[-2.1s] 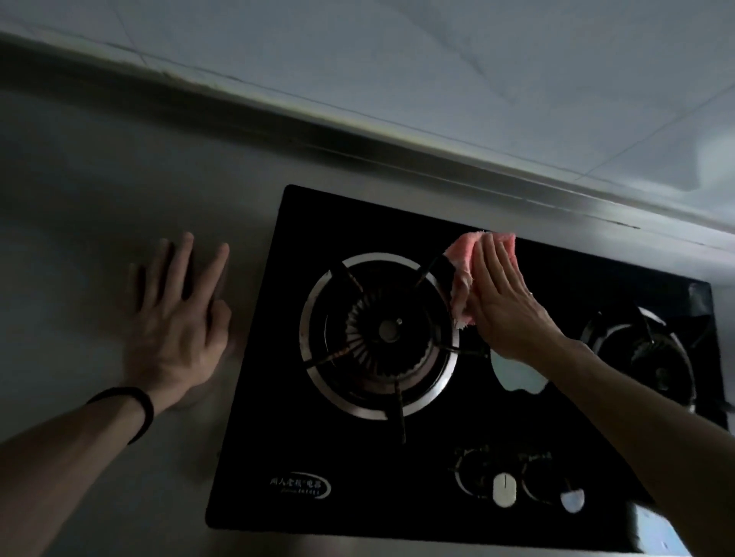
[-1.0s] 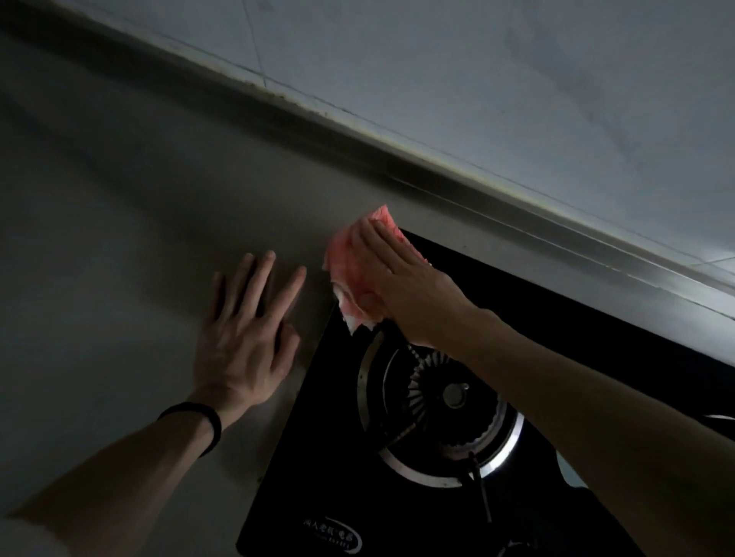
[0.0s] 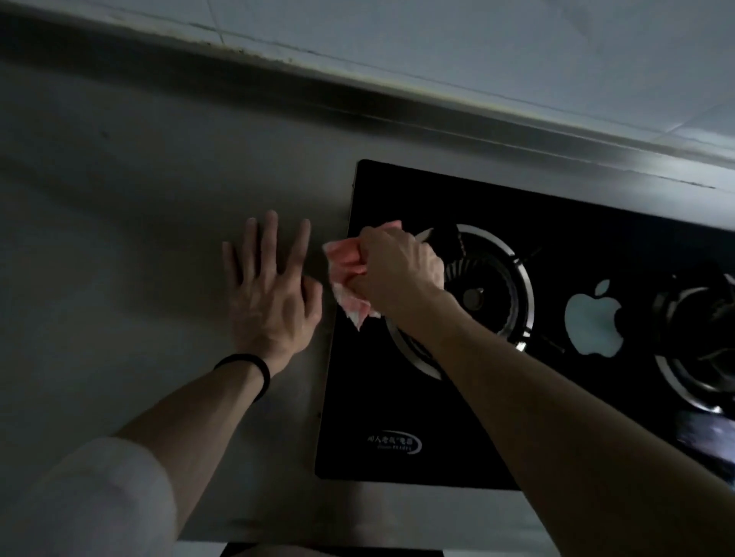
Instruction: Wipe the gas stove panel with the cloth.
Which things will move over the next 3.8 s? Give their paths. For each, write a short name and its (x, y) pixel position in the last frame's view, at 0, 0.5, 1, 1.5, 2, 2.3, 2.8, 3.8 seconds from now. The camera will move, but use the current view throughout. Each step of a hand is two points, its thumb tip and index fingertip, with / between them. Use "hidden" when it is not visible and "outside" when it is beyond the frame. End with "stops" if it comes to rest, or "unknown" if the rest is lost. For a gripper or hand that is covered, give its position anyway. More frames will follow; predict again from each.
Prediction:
pink and white cloth: (359, 271) (356, 395) (477, 441) (515, 440) (370, 483) (420, 515) (542, 523) (535, 529)
left hand: (309, 277)/(298, 222) (304, 279)/(301, 223) (321, 327)/(327, 267) (310, 335)/(315, 282) (313, 336)/(315, 281) (312, 338)/(317, 285) (451, 481)/(479, 430) (495, 438)/(532, 398)
right hand: (356, 269)/(360, 253) (328, 390)/(349, 358) (466, 455)/(496, 429) (472, 407)/(522, 389) (319, 490)/(377, 460) (371, 508)/(433, 489) (501, 499)/(560, 503) (481, 525)/(543, 505)

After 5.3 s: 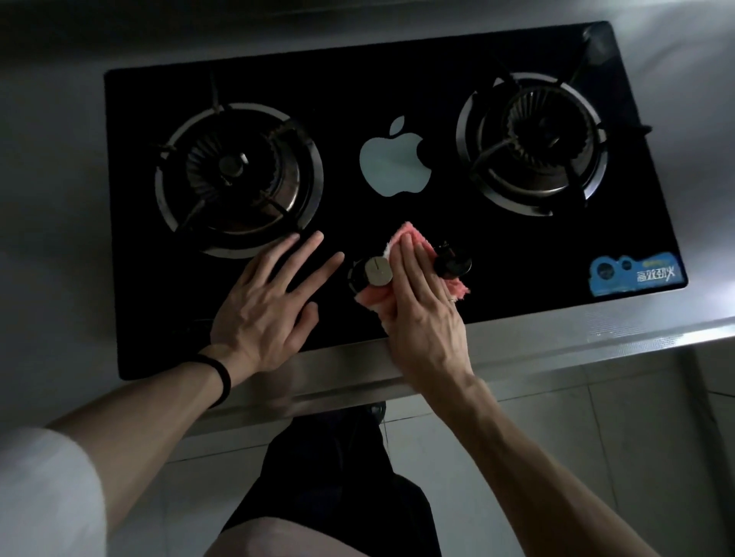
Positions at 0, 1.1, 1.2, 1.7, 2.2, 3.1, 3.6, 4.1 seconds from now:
pink and white cloth: (410, 280) (441, 201) (453, 206) (477, 222) (342, 130) (371, 167) (413, 102) (425, 202)
left hand: (307, 304)/(333, 252) (309, 304)/(331, 252) (309, 302)/(332, 251) (309, 306)/(332, 253) (313, 307)/(331, 252) (315, 308)/(333, 253) (312, 305)/(332, 250) (349, 248)/(360, 208)
right hand: (386, 293)/(405, 246) (435, 218)/(426, 174) (451, 225)/(445, 182) (467, 243)/(453, 196) (320, 140)/(327, 101) (335, 180)/(380, 126) (378, 105)/(419, 64) (409, 201)/(423, 176)

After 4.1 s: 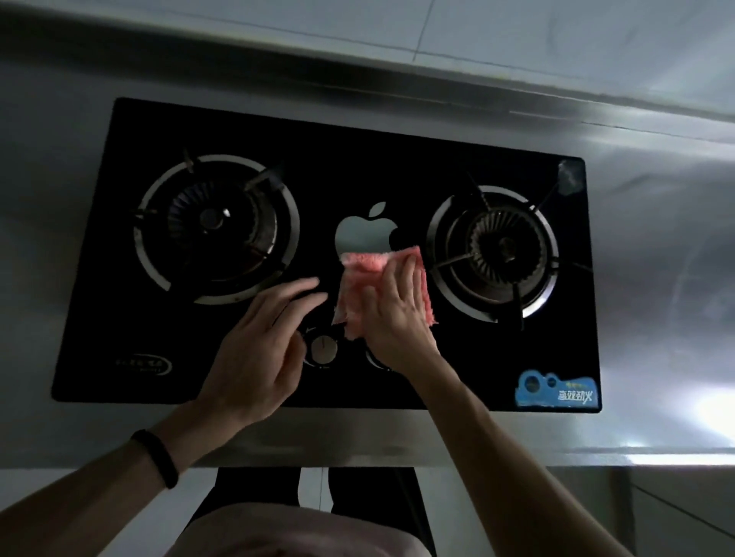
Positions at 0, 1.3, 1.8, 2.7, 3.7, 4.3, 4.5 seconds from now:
pink and white cloth: (384, 289) (577, 273) (577, 257) (464, 162) (575, 161) (576, 168) (589, 217)
left hand: (297, 329)/(319, 290) (390, 240)/(387, 193) (390, 239)/(385, 192) (387, 244)/(383, 195) (388, 242)/(383, 194) (392, 237)/(385, 193) (392, 236)/(386, 191)
right hand: (367, 289)/(389, 262) (554, 277)/(586, 246) (558, 276)/(573, 238) (463, 193)/(435, 153) (578, 168)/(566, 133) (566, 175)/(567, 142) (581, 226)/(584, 192)

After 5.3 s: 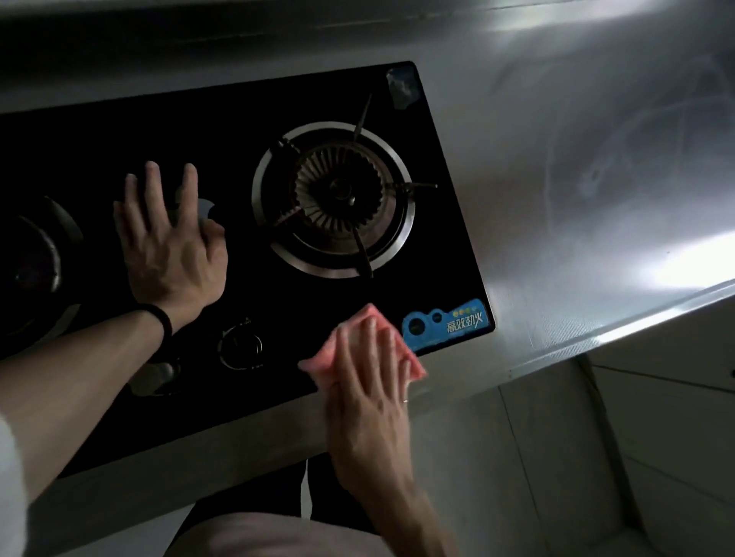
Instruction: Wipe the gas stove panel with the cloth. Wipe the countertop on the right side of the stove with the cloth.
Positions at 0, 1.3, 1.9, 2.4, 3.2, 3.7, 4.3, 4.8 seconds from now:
pink and white cloth: (363, 355) (441, 369) (529, 340) (513, 274) (498, 121) (540, 285) (508, 172) (479, 92)
left hand: (210, 224)/(182, 168) (222, 192)/(206, 143) (461, 234)/(446, 185) (455, 229)/(444, 180) (455, 231)/(442, 182) (463, 228)/(444, 179) (454, 234)/(438, 181) (454, 234)/(438, 183)
right hand: (337, 390)/(348, 330) (411, 364)/(458, 338) (518, 358)/(524, 315) (518, 285)/(494, 257) (481, 124)/(464, 98) (515, 321)/(510, 275) (478, 194)/(479, 151) (454, 126)/(465, 83)

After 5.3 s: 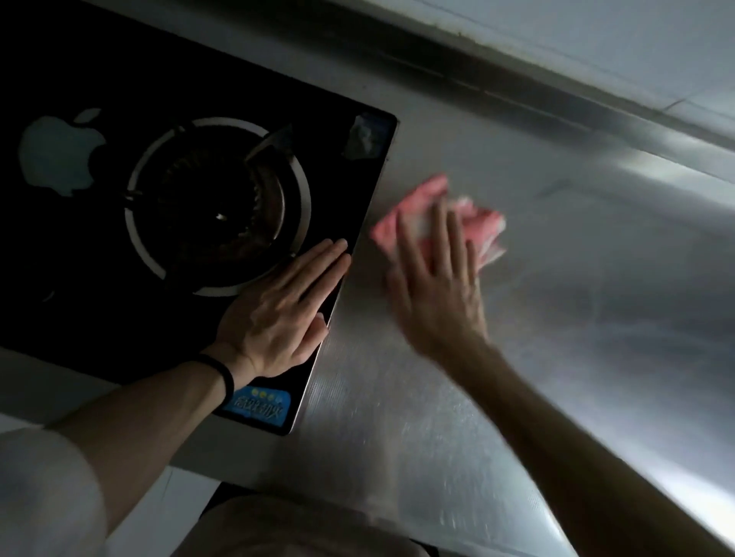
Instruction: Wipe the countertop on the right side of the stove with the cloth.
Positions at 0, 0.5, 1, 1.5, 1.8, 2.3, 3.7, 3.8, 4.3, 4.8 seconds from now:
pink and white cloth: (438, 230) (487, 242) (432, 393) (520, 269) (508, 331) (503, 412) (629, 208) (611, 260) (549, 462) (617, 365)
left hand: (313, 312)/(340, 252) (315, 311)/(341, 251) (317, 312)/(342, 253) (320, 310)/(340, 253) (353, 318)/(377, 257) (437, 289)/(464, 237) stops
right hand: (392, 267)/(403, 217) (433, 258)/(469, 211) (374, 426)/(409, 375) (464, 278)/(502, 237) (449, 346)/(486, 304) (438, 422)/(479, 381) (568, 215)/(601, 179) (547, 270)/(584, 230) (476, 466)/(523, 435) (570, 328)/(630, 330)

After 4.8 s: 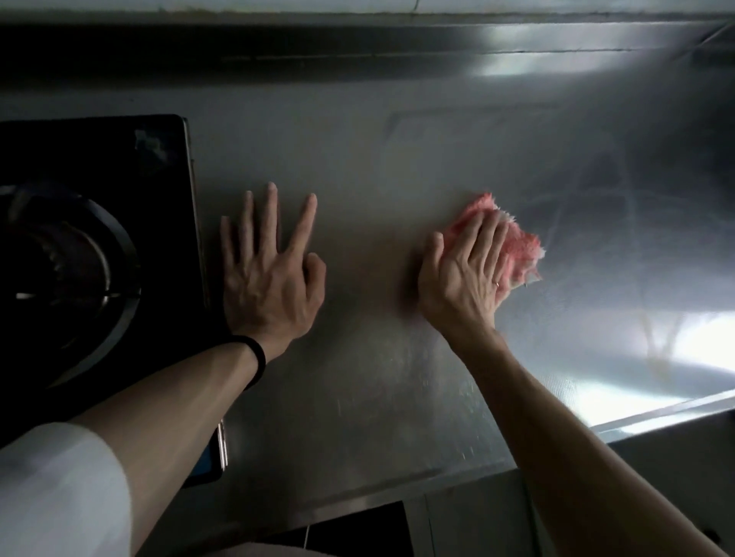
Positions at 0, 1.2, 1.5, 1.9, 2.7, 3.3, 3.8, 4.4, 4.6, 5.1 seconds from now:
pink and white cloth: (491, 247) (574, 383) (528, 398) (514, 135) (560, 248) (583, 290) (583, 147) (616, 341) (629, 352) (641, 301)
left hand: (306, 255)/(305, 194) (317, 254)/(309, 193) (428, 226)/(421, 170) (429, 225)/(423, 172) (430, 229)/(423, 173) (432, 227)/(425, 170) (430, 225)/(421, 172) (434, 228)/(424, 170) (432, 229)/(427, 170) (429, 228)/(430, 169)
right hand: (439, 236)/(489, 212) (533, 394)/(554, 355) (501, 440)/(494, 385) (479, 161)/(486, 110) (522, 282)/(519, 234) (546, 318)/(539, 275) (547, 171)/(551, 125) (584, 375)/(573, 334) (591, 386)/(589, 337) (596, 313)/(624, 276)

